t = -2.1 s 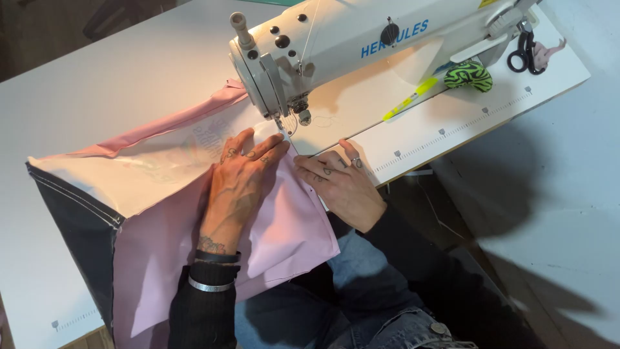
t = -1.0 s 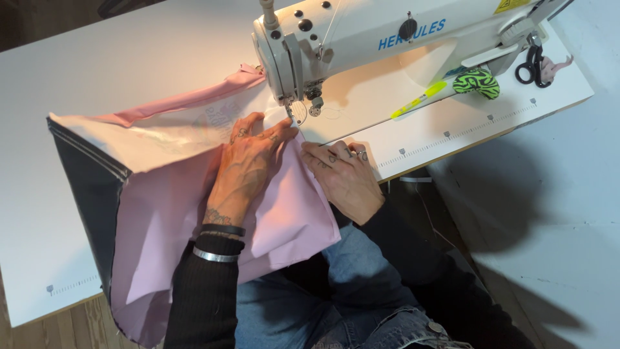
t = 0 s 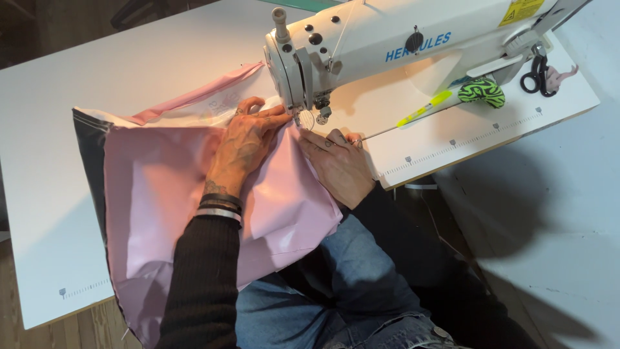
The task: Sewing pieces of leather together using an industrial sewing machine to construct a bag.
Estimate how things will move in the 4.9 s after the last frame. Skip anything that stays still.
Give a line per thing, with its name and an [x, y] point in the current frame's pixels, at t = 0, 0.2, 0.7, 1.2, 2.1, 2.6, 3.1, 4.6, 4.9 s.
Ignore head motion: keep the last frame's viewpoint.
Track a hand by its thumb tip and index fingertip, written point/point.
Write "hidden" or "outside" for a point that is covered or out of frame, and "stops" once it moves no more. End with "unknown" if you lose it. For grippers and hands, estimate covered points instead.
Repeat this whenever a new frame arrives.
pink, white and black leather bag: [199, 189] [197, 185] [201, 181] [206, 174] [199, 183] [193, 184] [194, 181] [198, 171] [197, 175]
left hand: [279, 127]/[291, 115] [276, 126]/[291, 113] [283, 199]/[289, 163] [265, 194]/[276, 174] [287, 158]/[301, 139] [283, 157]/[300, 136] [281, 155]/[299, 133] [306, 182]/[318, 159] [303, 187]/[316, 162]
right hand: [315, 161]/[300, 139] [313, 159]/[300, 139] [330, 178]/[325, 162] [328, 202]/[329, 183] [332, 207]/[329, 214] [330, 211]/[326, 218] [329, 211]/[326, 219] [332, 192]/[333, 204] [326, 155]/[323, 148]

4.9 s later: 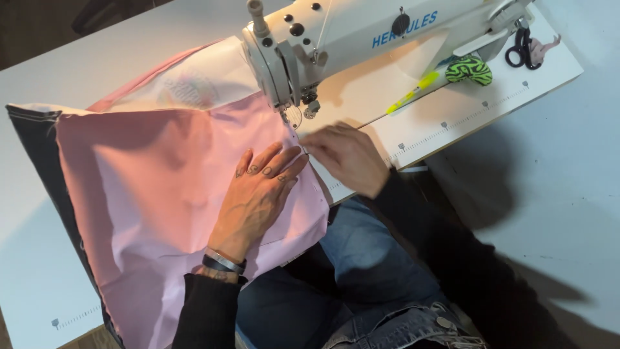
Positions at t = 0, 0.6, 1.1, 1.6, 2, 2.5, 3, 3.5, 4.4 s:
pink, white and black leather bag: [179, 184] [173, 188] [168, 185] [192, 165] [170, 192] [171, 190] [168, 190] [161, 184] [170, 174]
left hand: [292, 184]/[303, 158] [287, 183]/[296, 160] [288, 184]/[297, 160] [286, 182]/[300, 158] [287, 186]/[298, 163] [287, 183]/[296, 160] [264, 155]/[272, 139] [260, 156]/[276, 138] [250, 162]/[258, 147]
right hand: [312, 150]/[309, 142] [300, 143]/[292, 136] [300, 146]/[301, 141] [507, 59]/[510, 61] [435, 114]/[442, 100] [321, 195]/[306, 185] [324, 201]/[306, 190] [321, 196]/[305, 185] [319, 183]/[309, 176]

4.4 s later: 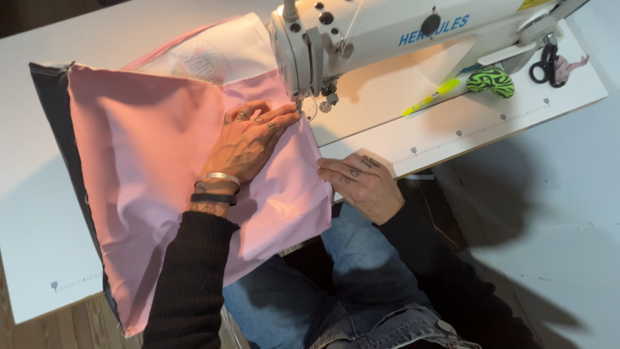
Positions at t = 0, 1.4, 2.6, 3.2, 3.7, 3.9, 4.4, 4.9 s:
pink, white and black leather bag: [184, 155] [178, 118] [182, 140] [181, 134] [184, 134] [183, 128] [182, 137] [186, 132]
left hand: [262, 154]/[272, 139] [268, 127]/[278, 98] [315, 208]/[318, 191] [311, 209]/[316, 190] [285, 129]/[288, 101] [285, 133]/[284, 102] [281, 125]/[285, 100] [277, 117]/[286, 98]
right hand: [332, 181]/[324, 172] [324, 146]/[305, 127] [332, 175]/[316, 161] [330, 172]/[315, 161] [329, 166]/[316, 156] [329, 164]/[316, 156] [325, 161]/[314, 154] [325, 160]/[314, 153]

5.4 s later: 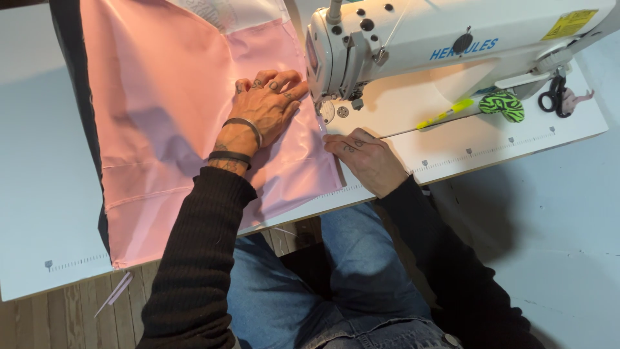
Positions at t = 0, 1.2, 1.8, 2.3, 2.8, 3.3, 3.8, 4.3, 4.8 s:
pink, white and black leather bag: [199, 111] [192, 109] [192, 106] [199, 106] [216, 95] [204, 107] [230, 96] [212, 102] [223, 103]
left hand: [295, 107]/[306, 89] [321, 174]/[330, 144] [317, 181]/[331, 152] [316, 180]/[337, 152] [322, 176]/[338, 154] [319, 176]/[335, 156] [325, 171]/[338, 153] [305, 193]/[312, 180] [306, 160]/[307, 153]
right hand: [341, 157]/[330, 147] [336, 133]/[332, 133] [336, 132]/[332, 124] [344, 144]/[345, 137] [519, 110]/[520, 111] [460, 139]/[466, 135] [493, 157]/[501, 153] [355, 192]/[353, 173] [351, 162]/[353, 137]

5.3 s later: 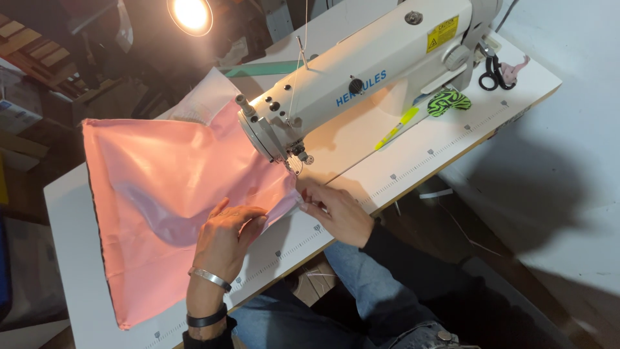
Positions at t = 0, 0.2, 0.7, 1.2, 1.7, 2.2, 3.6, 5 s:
pink, white and black leather bag: [184, 189] [185, 186] [188, 185] [186, 192] [183, 184] [192, 190] [182, 209] [172, 206]
left hand: [262, 220]/[263, 215] [263, 225]/[263, 223] [214, 164]/[214, 165] [214, 179]/[216, 179] [215, 173]/[215, 172] [215, 179]/[217, 176] [275, 219]/[290, 195] [270, 212]/[281, 186]
right hand: [301, 206]/[307, 200] [305, 221]/[312, 217] [299, 234]/[293, 195] [286, 225]/[289, 198] [282, 218]/[291, 202] [307, 227]/[305, 221] [312, 231]/[320, 234] [305, 241]/[298, 216]

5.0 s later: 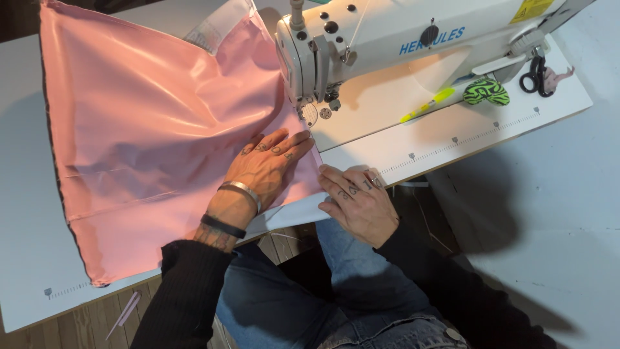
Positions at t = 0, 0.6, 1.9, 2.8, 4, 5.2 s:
pink, white and black leather bag: [174, 131] [165, 111] [159, 100] [159, 100] [162, 99] [160, 94]
left hand: [287, 167]/[308, 141] [272, 136]/[293, 120] [277, 161]/[298, 139] [287, 158]/[298, 141] [290, 162]/[308, 139] [288, 164]/[311, 138]
right hand: [323, 207]/[323, 179] [315, 184]/[314, 158] [315, 170]/[315, 149] [316, 189]/[314, 162] [321, 134]/[323, 129] [329, 141]/[335, 130]

